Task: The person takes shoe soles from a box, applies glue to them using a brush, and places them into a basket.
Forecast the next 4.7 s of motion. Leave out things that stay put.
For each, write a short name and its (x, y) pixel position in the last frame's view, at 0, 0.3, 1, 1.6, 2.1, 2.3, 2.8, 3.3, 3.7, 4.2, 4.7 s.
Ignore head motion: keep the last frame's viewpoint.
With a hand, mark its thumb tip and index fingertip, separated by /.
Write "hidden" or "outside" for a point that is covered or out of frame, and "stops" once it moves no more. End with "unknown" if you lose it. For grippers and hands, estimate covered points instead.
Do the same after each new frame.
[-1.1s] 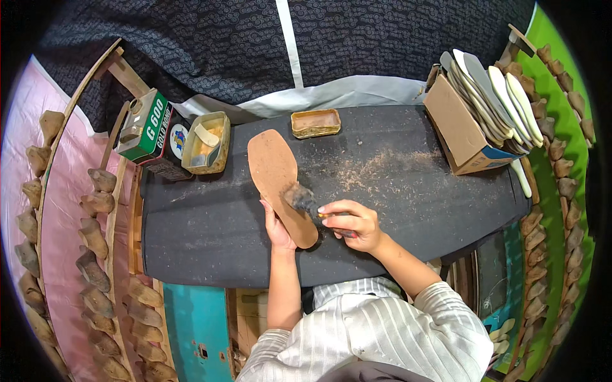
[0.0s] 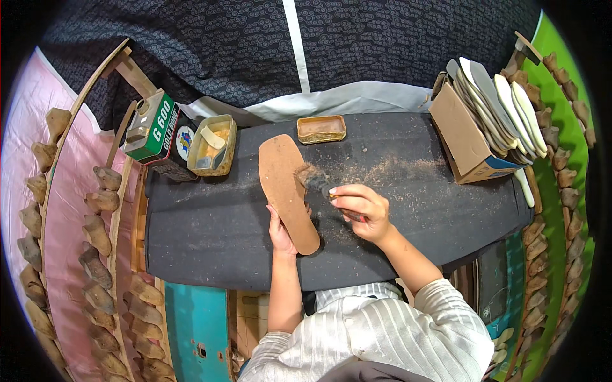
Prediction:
brown shoe sole: (288, 194) (285, 194) (294, 194) (288, 195) (288, 194) (290, 195) (293, 194) (298, 214) (307, 273) (298, 375) outside
dark-bristled brush: (328, 193) (326, 216) (304, 188) (320, 214) (341, 127) (340, 130) (338, 135) (338, 135) (338, 135) (338, 135) hidden
left hand: (265, 205)/(290, 190) (261, 204)/(285, 188) (270, 206)/(287, 189) (265, 202)/(290, 186) (266, 203)/(291, 185) (266, 202)/(293, 185) (268, 201)/(297, 184) (278, 235)/(283, 217) (317, 301)/(304, 288) outside/(305, 379) outside
right hand: (348, 208)/(336, 204) (347, 218)/(337, 216) (323, 211)/(312, 203) (345, 218)/(329, 214) (344, 127)/(343, 121) (341, 133)/(344, 127) (347, 157)/(355, 144) (313, 206)/(307, 203) (322, 266)/(316, 263) (294, 364)/(292, 361) outside

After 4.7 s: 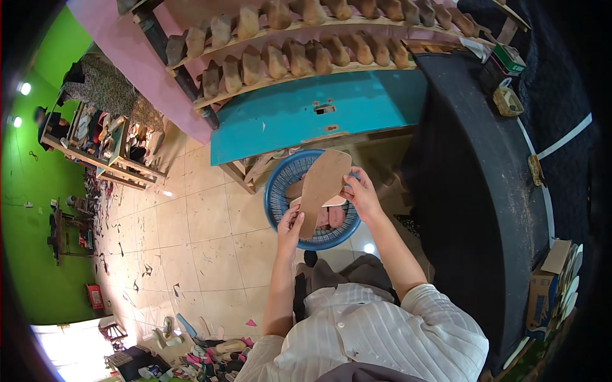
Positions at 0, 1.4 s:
brown shoe sole: (320, 189) (323, 224)
left hand: (304, 214)/(301, 205) (306, 236)/(308, 221)
right hand: (348, 176)/(347, 172) (336, 233)/(336, 209)

